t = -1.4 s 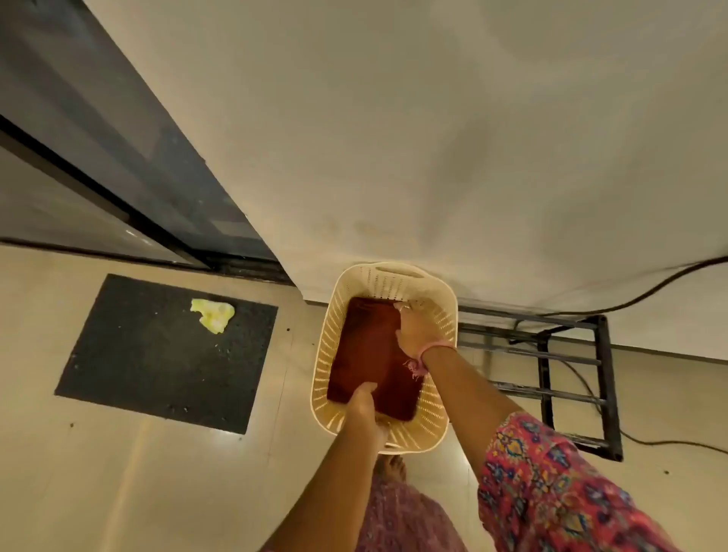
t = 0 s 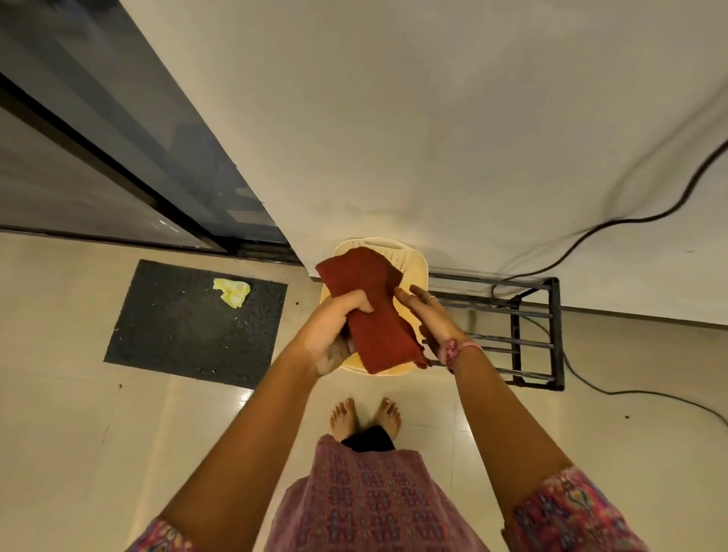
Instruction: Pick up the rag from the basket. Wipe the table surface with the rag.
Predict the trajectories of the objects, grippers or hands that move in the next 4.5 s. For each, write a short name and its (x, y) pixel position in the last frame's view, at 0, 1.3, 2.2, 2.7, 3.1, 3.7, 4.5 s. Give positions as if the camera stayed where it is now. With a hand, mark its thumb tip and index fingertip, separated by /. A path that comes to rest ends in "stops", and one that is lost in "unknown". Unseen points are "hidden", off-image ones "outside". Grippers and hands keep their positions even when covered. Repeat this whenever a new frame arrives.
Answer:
dark red cloth rag: (373, 310) (372, 403) outside outside outside hidden outside
left hand: (375, 308)/(380, 293) (328, 350)/(359, 338) outside outside unknown
right hand: (394, 289)/(405, 287) (428, 436)/(437, 364) outside outside outside unknown

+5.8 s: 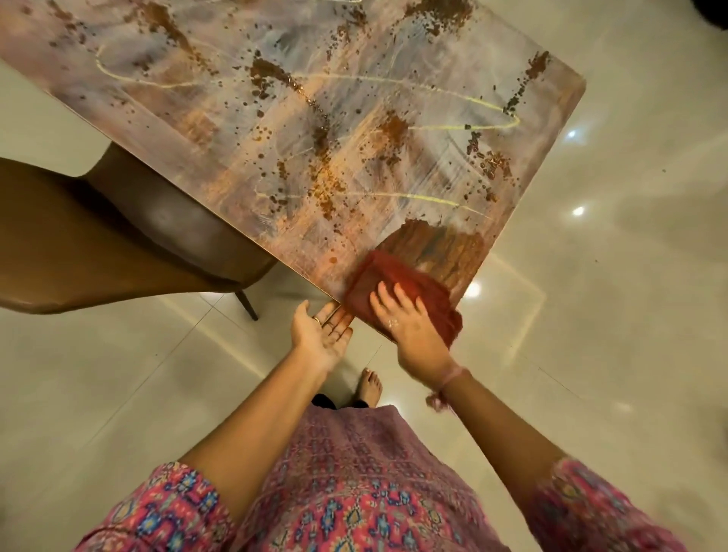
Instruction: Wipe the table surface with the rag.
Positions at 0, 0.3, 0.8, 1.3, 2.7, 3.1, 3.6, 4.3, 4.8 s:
dark red cloth rag: (403, 299) (429, 255) (391, 313) (388, 306) (421, 226) (490, 203) (462, 258) (445, 211) (429, 177)
left hand: (312, 300)/(344, 301) (307, 300)/(345, 304) (300, 302)/(341, 302) (284, 299)/(321, 295) (341, 281)/(354, 290) (340, 279)/(349, 289) (427, 330)/(450, 318) (448, 274)/(462, 266) (446, 277)/(458, 272)
right hand: (410, 333)/(377, 288) (441, 288)/(403, 247) (401, 339)/(360, 311) (401, 340)/(359, 308) (413, 258)/(396, 217) (504, 234)/(472, 202) (479, 278)/(441, 265) (468, 231)/(427, 224) (449, 206)/(411, 182)

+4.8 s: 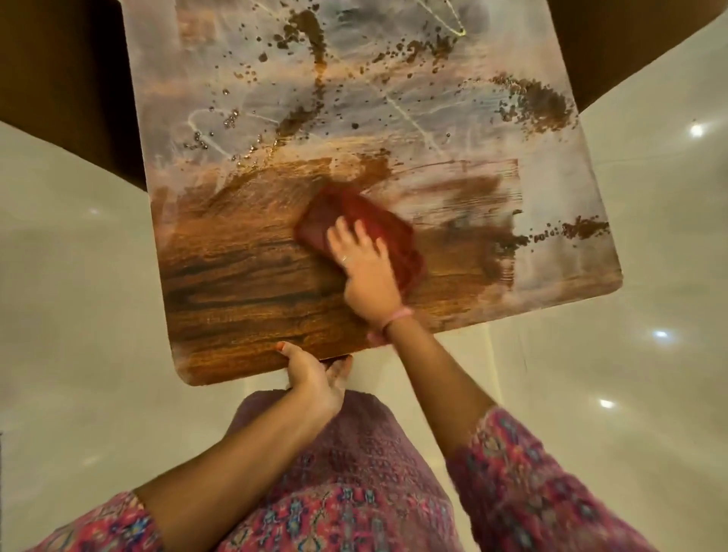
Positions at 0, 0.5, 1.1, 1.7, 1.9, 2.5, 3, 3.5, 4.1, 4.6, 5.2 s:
dark red cloth rag: (358, 237) (400, 157) (368, 134) (455, 129) (449, 280) (516, 285) (496, 298) (564, 208) (572, 156) (593, 237) (542, 243)
left hand: (285, 339)/(320, 347) (282, 336)/(313, 345) (312, 345)/(332, 333) (333, 347)/(353, 332) (336, 346)/(355, 327) (353, 345)/(375, 328) (396, 336)/(417, 318) (506, 330)/(522, 332) (509, 298)/(499, 298) (508, 299)/(491, 293) (506, 302)/(506, 279)
right hand: (356, 279)/(336, 227) (383, 179)/(374, 141) (352, 159)/(341, 127) (437, 147)/(433, 117) (455, 316)/(428, 292) (512, 316)/(496, 289) (491, 329)/(473, 303) (545, 226)/(539, 196) (579, 178)/(560, 157) (608, 258)/(582, 249) (558, 271)/(530, 262)

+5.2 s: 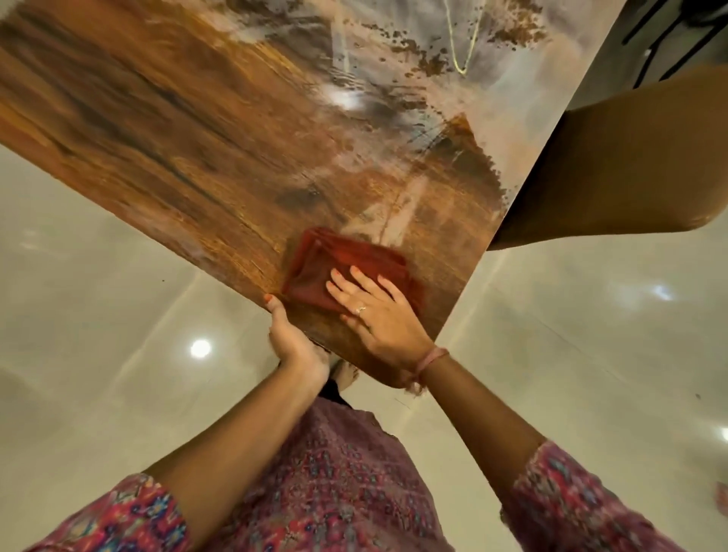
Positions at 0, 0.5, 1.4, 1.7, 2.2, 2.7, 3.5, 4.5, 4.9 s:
dark red cloth rag: (353, 277) (372, 157) (291, 235) (419, 125) (219, 243) (29, 92) outside outside outside
left hand: (270, 294)/(306, 287) (219, 274)/(258, 274) (215, 268)/(265, 266) (200, 271)/(240, 281) (87, 210)/(138, 215) outside/(13, 146) outside outside outside
right hand: (345, 315)/(326, 282) (352, 185)/(355, 148) (300, 271)/(268, 242) (398, 134)/(410, 106) (218, 281)/(201, 250) (25, 131)/(2, 90) outside outside (30, 5)/outside

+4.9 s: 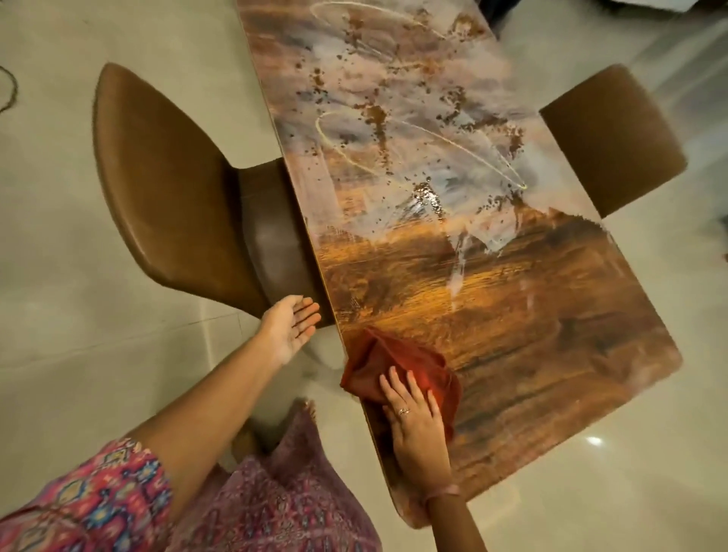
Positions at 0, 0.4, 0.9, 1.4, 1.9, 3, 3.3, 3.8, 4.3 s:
dark red cloth rag: (400, 378) (451, 297) (407, 213) (392, 163) (320, 226) (389, 120) (332, 214) (498, 188) (413, 157)
left hand: (302, 299)/(317, 300) (308, 242)/(318, 242) (295, 186)/(311, 193) (287, 197)/(297, 198) (267, 184)/(300, 198) (270, 168)/(298, 198) (284, 145)/(287, 187) (379, 178)/(361, 208) (408, 188)/(385, 215)
right hand: (389, 409)/(382, 376) (428, 308)/(436, 286) (392, 224)/(394, 206) (381, 169)/(377, 150) (313, 244)/(298, 224) (372, 122)/(376, 110) (313, 233)/(313, 211) (483, 188)/(495, 178) (406, 174)/(402, 155)

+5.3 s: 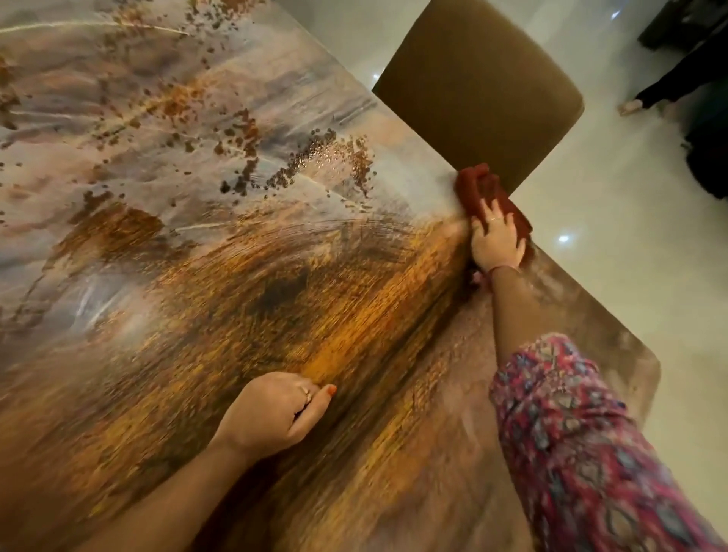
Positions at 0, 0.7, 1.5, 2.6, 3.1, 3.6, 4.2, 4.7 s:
dark red cloth rag: (493, 212) (411, 191) (241, 221) (445, 179) (324, 217) (319, 176) (369, 172) (139, 266)
left hand: (331, 381)/(310, 414) (302, 357)/(312, 399) (282, 337)/(303, 380) (283, 340)/(302, 382) (285, 337)/(305, 379) (285, 340)/(304, 381) (283, 336)/(302, 380) (126, 411)/(129, 456)
right hand: (477, 218)/(484, 197) (403, 212)/(406, 186) (261, 246)/(236, 226) (415, 180)/(408, 169) (340, 229)/(307, 211) (310, 185)/(294, 159) (359, 170)/(361, 142) (124, 282)/(106, 248)

